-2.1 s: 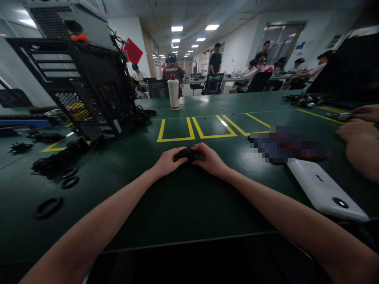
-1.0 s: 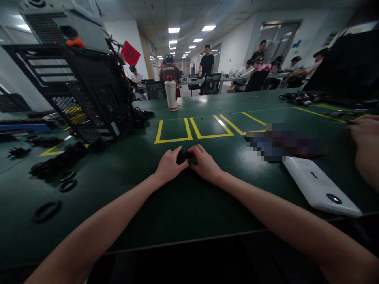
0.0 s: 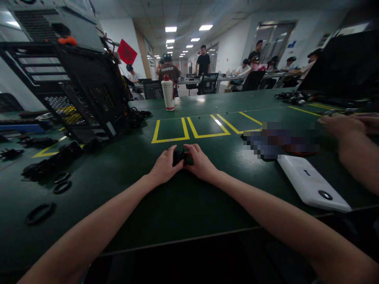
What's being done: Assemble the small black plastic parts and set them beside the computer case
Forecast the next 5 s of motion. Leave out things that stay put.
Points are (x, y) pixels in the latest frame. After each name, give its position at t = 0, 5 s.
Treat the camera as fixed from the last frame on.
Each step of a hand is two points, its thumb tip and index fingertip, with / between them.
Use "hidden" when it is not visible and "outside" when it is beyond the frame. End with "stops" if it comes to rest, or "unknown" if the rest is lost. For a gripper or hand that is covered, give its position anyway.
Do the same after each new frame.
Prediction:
right hand: (185, 165)/(183, 147) (185, 167)/(180, 163)

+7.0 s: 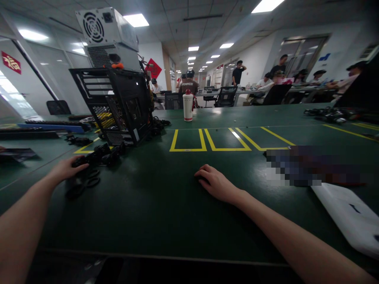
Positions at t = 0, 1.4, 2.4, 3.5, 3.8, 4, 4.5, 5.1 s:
small black plastic assembly: (80, 162) (199, 170) stops
left hand: (88, 162)/(83, 157) (207, 181)/(204, 164) (207, 182)/(204, 164) (208, 178)/(203, 161) (208, 180)/(204, 161) stops
right hand: (202, 181)/(195, 177) (205, 172)/(204, 169) (205, 175)/(203, 168) (204, 163)/(203, 167) (204, 168)/(203, 164) (204, 164)/(203, 165) stops

